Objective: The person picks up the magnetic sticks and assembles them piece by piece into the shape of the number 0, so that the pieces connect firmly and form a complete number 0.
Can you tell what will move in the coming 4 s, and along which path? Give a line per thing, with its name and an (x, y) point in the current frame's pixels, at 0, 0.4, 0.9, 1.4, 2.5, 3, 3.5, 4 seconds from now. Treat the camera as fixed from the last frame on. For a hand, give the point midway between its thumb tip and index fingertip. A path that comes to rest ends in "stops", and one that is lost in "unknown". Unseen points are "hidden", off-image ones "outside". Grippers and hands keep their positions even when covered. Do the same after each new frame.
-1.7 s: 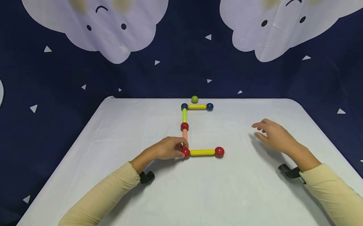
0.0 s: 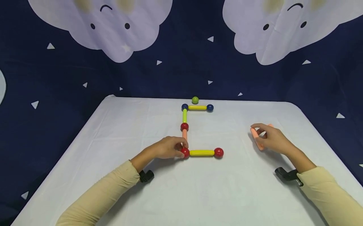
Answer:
orange magnetic stick: (257, 139) (250, 136) (234, 136) (219, 134) (217, 135) (217, 137) stops
right hand: (255, 133) (248, 130) (232, 130) (219, 129) (216, 129) stops

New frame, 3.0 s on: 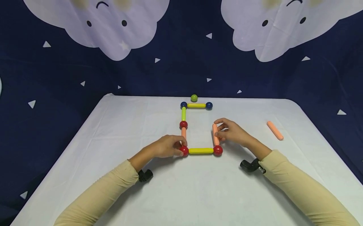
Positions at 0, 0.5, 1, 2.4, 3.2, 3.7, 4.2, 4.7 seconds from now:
green magnetic ball: (194, 98) (194, 98) (194, 98) (194, 98) (199, 99) (211, 91) (213, 118) (211, 123)
right hand: (215, 129) (215, 131) (214, 129) (195, 97) (200, 100) (209, 93) (211, 121) (214, 131)

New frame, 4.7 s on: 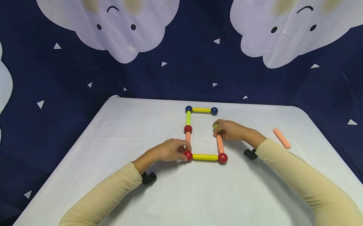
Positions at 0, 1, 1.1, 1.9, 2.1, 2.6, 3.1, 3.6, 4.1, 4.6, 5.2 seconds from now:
orange magnetic stick: (282, 138) (282, 138) (282, 138) (282, 138) (282, 138) (282, 138) (283, 138) (283, 139) (283, 135) (270, 129) (248, 121)
right hand: (219, 136) (220, 136) (220, 135) (245, 126) (265, 126) (283, 131) (279, 134) (279, 134) (279, 129) (266, 123) (245, 115)

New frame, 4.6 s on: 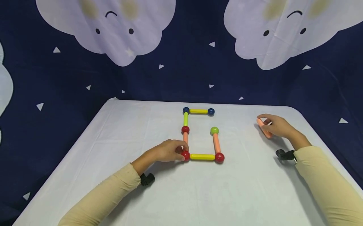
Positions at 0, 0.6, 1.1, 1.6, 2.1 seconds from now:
orange magnetic stick: (264, 128) (243, 121) (223, 116) (217, 115) (214, 117)
right hand: (261, 123) (241, 116) (223, 110) (217, 109) (214, 112)

